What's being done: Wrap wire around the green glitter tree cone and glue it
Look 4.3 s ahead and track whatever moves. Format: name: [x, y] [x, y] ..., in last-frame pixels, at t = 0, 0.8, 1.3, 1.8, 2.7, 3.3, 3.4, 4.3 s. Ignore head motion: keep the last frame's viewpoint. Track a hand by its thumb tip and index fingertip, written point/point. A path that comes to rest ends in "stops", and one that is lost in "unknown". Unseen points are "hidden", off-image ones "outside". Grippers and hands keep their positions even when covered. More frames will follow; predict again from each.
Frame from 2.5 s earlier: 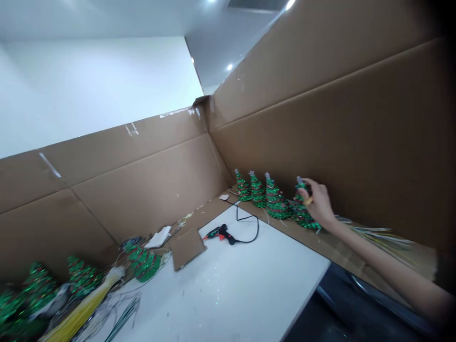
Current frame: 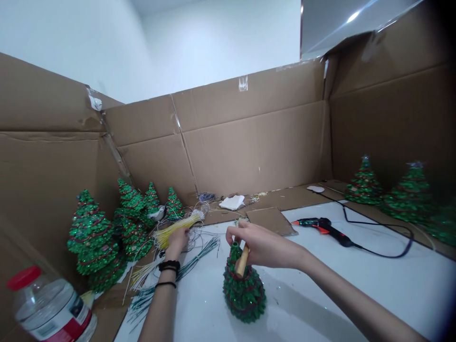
clear star topper with wires: hidden hidden [197, 227] [206, 223] [269, 203] [291, 185] [294, 186] [288, 181]
wooden-handled tool: [242, 262] [245, 231] [244, 230] [250, 219] [345, 215] [335, 202] [340, 196] [333, 206]
left hand: [187, 235]/[190, 232] [185, 224]/[189, 221] [202, 229]/[203, 226] unknown
right hand: [240, 265]/[230, 246] [239, 231]/[231, 231] [235, 226]/[231, 231] [234, 211]/[225, 204] [275, 188]/[263, 200] [274, 181]/[259, 194] [277, 178]/[260, 186] [278, 189]/[278, 205]

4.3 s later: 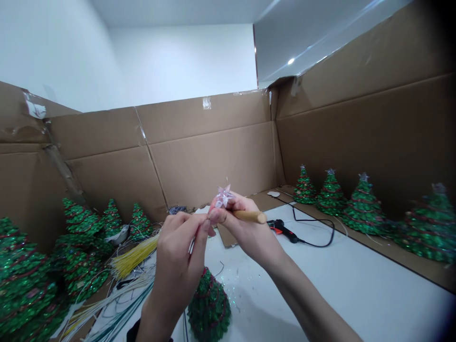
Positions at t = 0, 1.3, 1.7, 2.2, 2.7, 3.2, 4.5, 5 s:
clear star topper with wires: [224, 197] [310, 196] [238, 291] [257, 263] [273, 283] [261, 330] [246, 291] [222, 231]
wooden-handled tool: [249, 217] [292, 176] [249, 199] [237, 213] [238, 216] [240, 217] [227, 228] [216, 258]
left hand: [204, 224]/[214, 236] [195, 222]/[199, 237] [203, 217]/[208, 235] [205, 218]/[206, 229] [197, 213]/[199, 226] [194, 218]/[195, 235] [187, 221]/[190, 247] [197, 268]/[193, 266]
right hand: [207, 206]/[214, 219] [267, 162]/[245, 165] [216, 190]/[207, 212] [207, 204]/[215, 226] [208, 213]/[219, 227] [206, 205]/[218, 229] [195, 220]/[201, 228] [195, 242]/[198, 250]

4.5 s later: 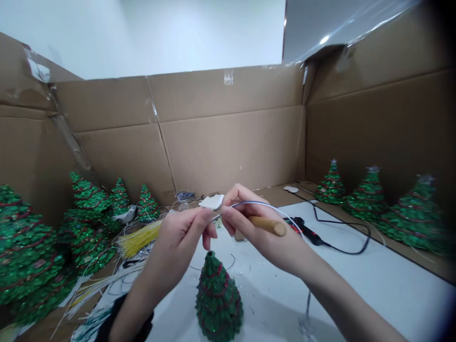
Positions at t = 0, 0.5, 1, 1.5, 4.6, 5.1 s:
green glitter tree cone: [219, 299] [215, 290] [221, 301] [226, 304] [224, 307] [221, 304]
clear star topper with wires: [307, 326] [246, 225] [273, 260] [272, 263] [275, 278] [273, 278]
wooden-handled tool: [268, 225] [239, 258] [255, 283] [252, 285] [253, 297] [252, 295]
left hand: [206, 209]/[209, 242] [211, 263]/[206, 260] [223, 291]/[216, 283] [225, 294]/[220, 289] [226, 287]/[219, 294] unknown
right hand: [221, 209]/[227, 220] [211, 235]/[213, 243] [220, 254]/[227, 267] [222, 262]/[229, 269] [214, 266]/[223, 280] [215, 268]/[220, 284]

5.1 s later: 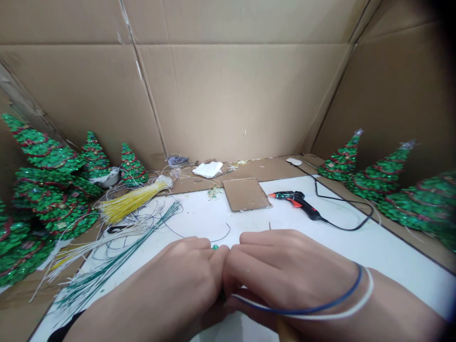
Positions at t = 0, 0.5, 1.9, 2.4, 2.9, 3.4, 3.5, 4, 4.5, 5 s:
clear star topper with wires: [324, 311] [311, 280] [262, 238] [274, 204] [306, 181] [291, 199] [289, 210] [278, 228] [342, 167] [260, 213]
wooden-handled tool: [286, 332] [257, 315] [212, 276] [262, 228] [315, 216] [256, 247] [237, 257] [210, 266] [327, 186] [245, 236]
right hand: [223, 274]/[229, 299] [225, 261]/[233, 278] [221, 249]/[208, 256] [245, 248]/[231, 232] [256, 208]/[259, 233] [231, 231]/[234, 247] [227, 238]/[228, 253] [220, 247]/[222, 266] [280, 188]/[245, 206] [229, 243]/[228, 257]

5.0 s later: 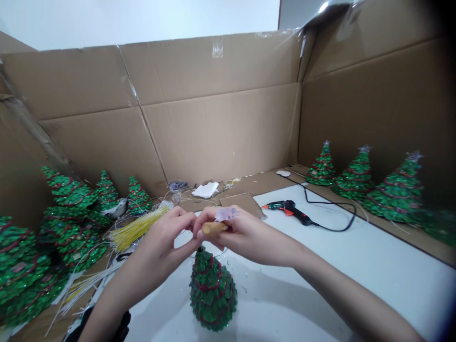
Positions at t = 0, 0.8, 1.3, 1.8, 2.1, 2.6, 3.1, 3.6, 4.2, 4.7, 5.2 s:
green glitter tree cone: [212, 291] [213, 292] [137, 225] [150, 237] [161, 246] [240, 275] [242, 282] stops
clear star topper with wires: [227, 214] [206, 213] [71, 174] [86, 175] [97, 175] [227, 230] [229, 230] [232, 228] [232, 227] [234, 225] [248, 230]
wooden-handled tool: [214, 228] [261, 265] [256, 210] [210, 254] [222, 195] [233, 190] [289, 215] [296, 195] [278, 213] [265, 216] [264, 221]
black and orange glue gun: [289, 208] [289, 208] [289, 208] [289, 208] [289, 208] [289, 208] [286, 204] [287, 184] [264, 190] [251, 197] [247, 201]
left hand: [203, 236]/[204, 237] [211, 267]/[208, 258] [89, 181]/[110, 183] unknown
right hand: [203, 233]/[203, 242] [208, 218]/[195, 206] [222, 194]/[205, 196] [186, 276]/[195, 276] [207, 203]/[215, 215] [224, 193]/[225, 203] [287, 215]/[299, 212] [288, 194]/[287, 196] [262, 200]/[261, 193] [251, 206]/[252, 195] [247, 213]/[245, 196]

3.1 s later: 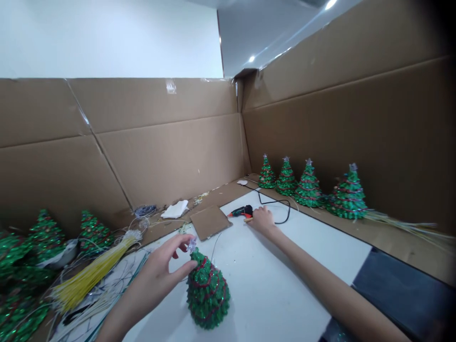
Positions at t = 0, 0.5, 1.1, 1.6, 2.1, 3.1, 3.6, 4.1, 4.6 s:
clear star topper with wires: [192, 246] [192, 243] [192, 242] [193, 240] [202, 241] stops
wooden-handled tool: [249, 220] [249, 203] [233, 221] [225, 226] [223, 231] [224, 228] stops
black and orange glue gun: [244, 212] [240, 195] [218, 205] [210, 212] [205, 216] [207, 214] stops
left hand: [194, 257]/[196, 240] [193, 248]/[195, 246] [192, 245]/[195, 251] [189, 248]/[192, 244] [197, 238]/[209, 238] [195, 239]/[210, 241] [197, 240]/[210, 241] [197, 241]/[210, 240] [200, 240]/[209, 235]
right hand: [247, 221]/[255, 216] [242, 203]/[243, 205] [220, 213]/[219, 206] [212, 219]/[214, 209] [209, 227]/[207, 211] [211, 223]/[210, 207] stops

